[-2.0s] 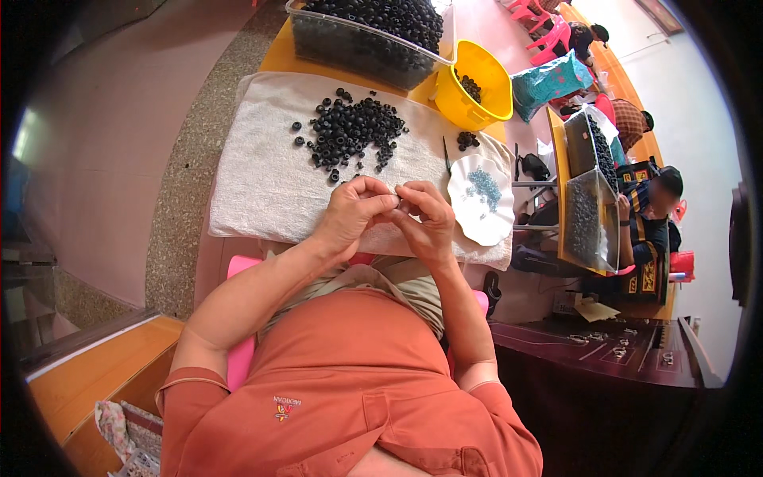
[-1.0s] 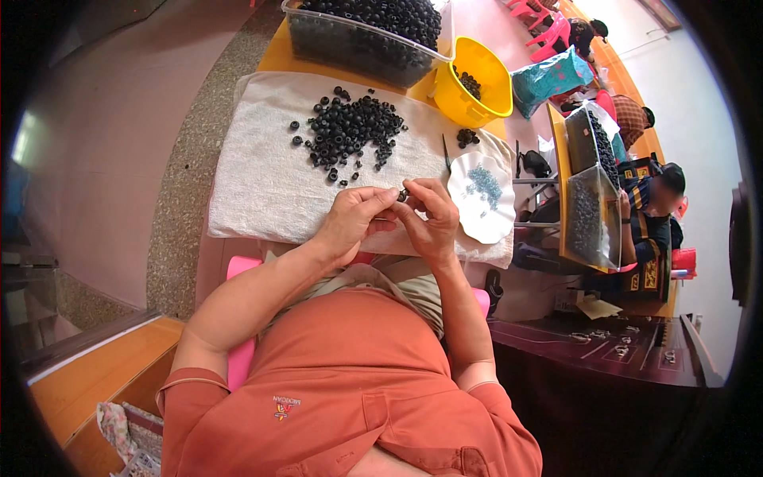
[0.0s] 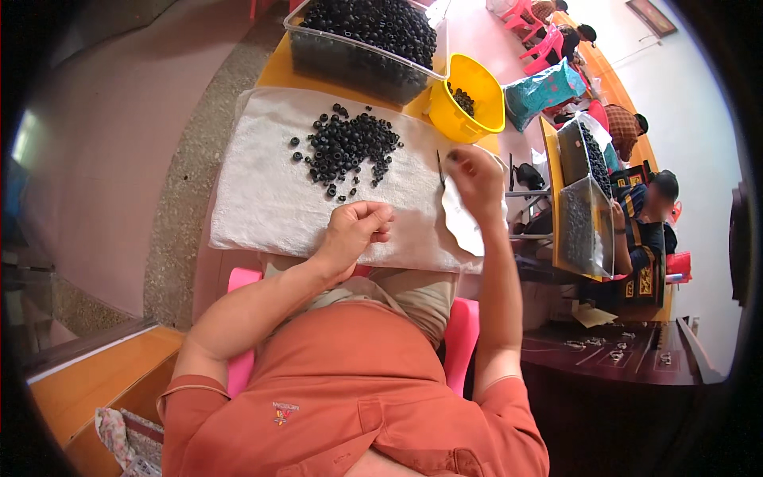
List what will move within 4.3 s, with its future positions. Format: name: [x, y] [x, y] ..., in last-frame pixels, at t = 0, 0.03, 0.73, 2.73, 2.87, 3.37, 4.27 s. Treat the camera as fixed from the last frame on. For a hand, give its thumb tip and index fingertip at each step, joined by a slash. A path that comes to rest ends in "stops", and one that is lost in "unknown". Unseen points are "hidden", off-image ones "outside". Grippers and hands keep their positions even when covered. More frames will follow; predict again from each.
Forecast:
black round plastic cap: hidden hidden [387, 166] [398, 207] [397, 214] stops
right hand: [449, 166]/[456, 151] [460, 154]/[467, 139] [393, 174]/[394, 161] [396, 213]/[400, 201] [388, 223]/[396, 211] [387, 224]/[392, 210] [457, 214]/[459, 208]

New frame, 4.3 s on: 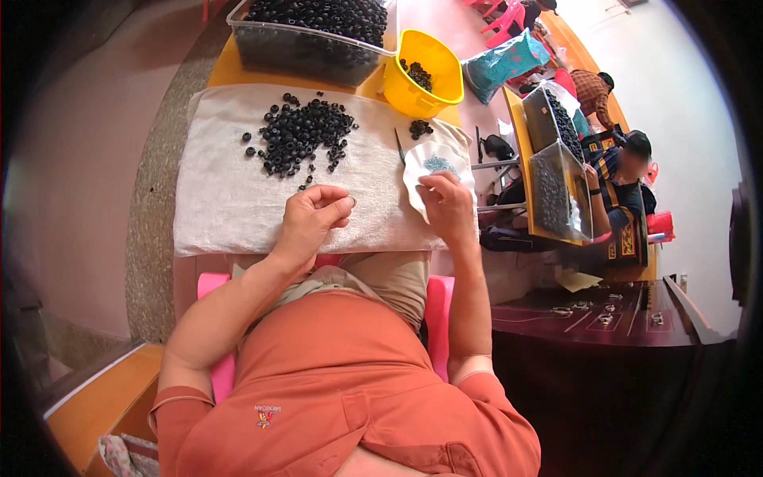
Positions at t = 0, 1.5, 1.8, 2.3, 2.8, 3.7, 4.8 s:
black round plastic cap: [352, 202] [372, 216] [372, 220] [370, 215] [361, 202] hidden hidden
left hand: [348, 203]/[348, 197] [365, 217]/[366, 212] [366, 219]/[368, 215] [364, 215]/[366, 211] [354, 201]/[357, 197] [361, 208]/[362, 201] [360, 208]/[358, 202]
right hand: [419, 190]/[420, 184] [379, 219]/[379, 211] [377, 224]/[377, 216] [376, 219]/[374, 212] [366, 214]/[365, 203] [344, 176]/[347, 167] [362, 164]/[360, 155]

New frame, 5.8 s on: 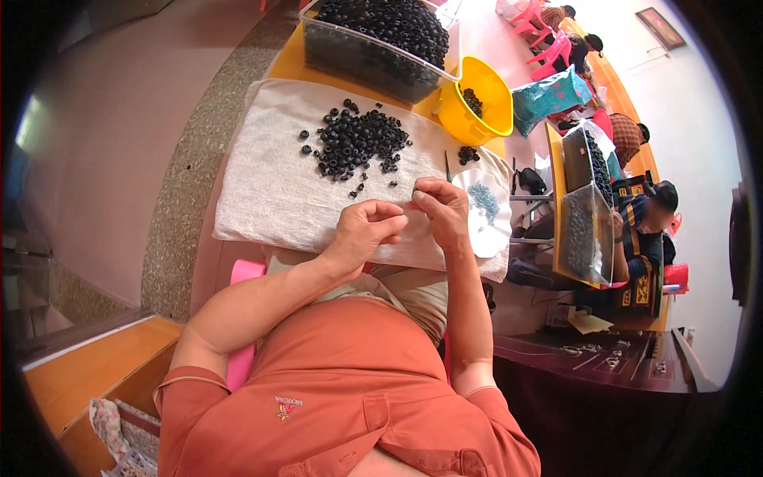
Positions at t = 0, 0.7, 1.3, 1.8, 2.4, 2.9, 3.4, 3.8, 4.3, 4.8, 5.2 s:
small black plastic insert: [415, 191] [412, 200] [411, 213] [408, 211] [409, 211] [411, 222] [412, 221] [409, 216] [407, 213] stops
left hand: [403, 220]/[402, 215] [401, 216]/[401, 213] [401, 217]/[402, 212] [399, 212]/[400, 209] [401, 217]/[401, 211] [406, 226]/[404, 221] [406, 226]/[404, 221] [400, 214]/[400, 211] [396, 212]/[395, 204] [395, 204]/[398, 204] [389, 199]/[398, 206]
right hand: [418, 195]/[416, 188] [416, 209]/[418, 197] [411, 221]/[415, 212] [410, 220]/[411, 212] [413, 218]/[413, 212] [417, 230]/[417, 221] [415, 229]/[412, 220] [405, 229]/[407, 211] [391, 226]/[401, 204] [395, 223]/[405, 202] [398, 222]/[410, 201]

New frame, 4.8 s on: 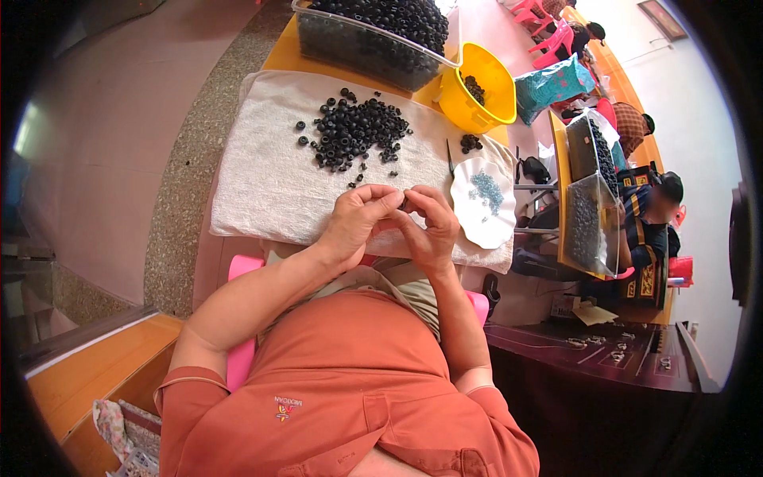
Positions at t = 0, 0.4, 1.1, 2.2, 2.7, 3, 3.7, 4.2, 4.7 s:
black round plastic cap: hidden hidden hidden hidden hidden hidden hidden [366, 159] [394, 160]
left hand: [395, 195]/[398, 194] [389, 190]/[399, 197] [397, 201]/[405, 208] [403, 219]/[402, 216] [406, 227]/[405, 222] [403, 222]/[403, 218] [407, 227]/[405, 222] [406, 227]/[403, 226] [390, 200]/[388, 196]
right hand: [395, 214]/[406, 193] [399, 213]/[411, 191] [400, 212]/[408, 199] [444, 156]/[447, 149] [413, 172]/[407, 155] [408, 162]/[402, 147] [374, 165]/[373, 148] [365, 165]/[369, 155] [395, 170]/[400, 157]

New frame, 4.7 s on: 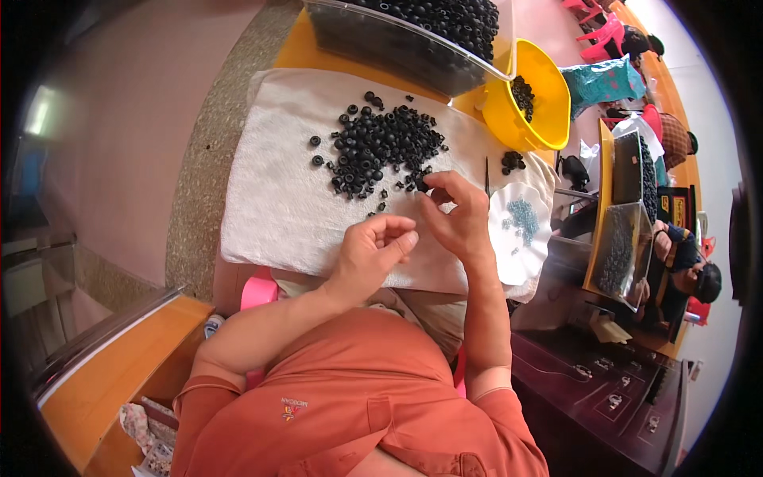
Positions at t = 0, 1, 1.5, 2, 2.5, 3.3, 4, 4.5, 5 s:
black round plastic cap: [423, 186] [431, 227] [426, 230] [421, 240] [422, 247] [424, 251] stops
left hand: [413, 237]/[413, 227] [411, 211]/[409, 195] [412, 222]/[410, 196] [420, 248]/[421, 234] [422, 253]/[422, 234] [420, 251]/[421, 239] [421, 253]/[424, 244] stops
right hand: [423, 197]/[430, 183] [426, 237]/[433, 223] [421, 239]/[429, 226] [418, 251]/[422, 239] [417, 260]/[421, 245] [419, 261]/[428, 251] [514, 247]/[515, 244] [510, 251]/[512, 239] [492, 249]/[499, 240]

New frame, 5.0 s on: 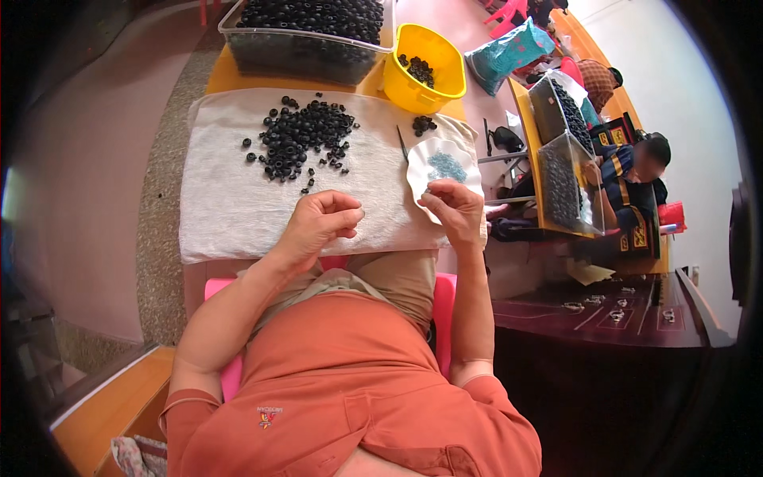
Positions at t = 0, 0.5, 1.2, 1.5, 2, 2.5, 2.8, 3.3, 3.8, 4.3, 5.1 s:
tiny translucent blue bead: [427, 192] [389, 196] [370, 207] [367, 206] [364, 203] [364, 204] [362, 203] [362, 201] hidden hidden hidden
right hand: [425, 199]/[428, 189] [394, 201]/[391, 192] [371, 217]/[372, 209] [370, 212]/[368, 210] [367, 206]/[368, 206] [367, 209]/[368, 206] [367, 211]/[367, 207] [369, 207]/[368, 203] [429, 185]/[430, 177] [373, 222]/[369, 208] [377, 224]/[377, 219]

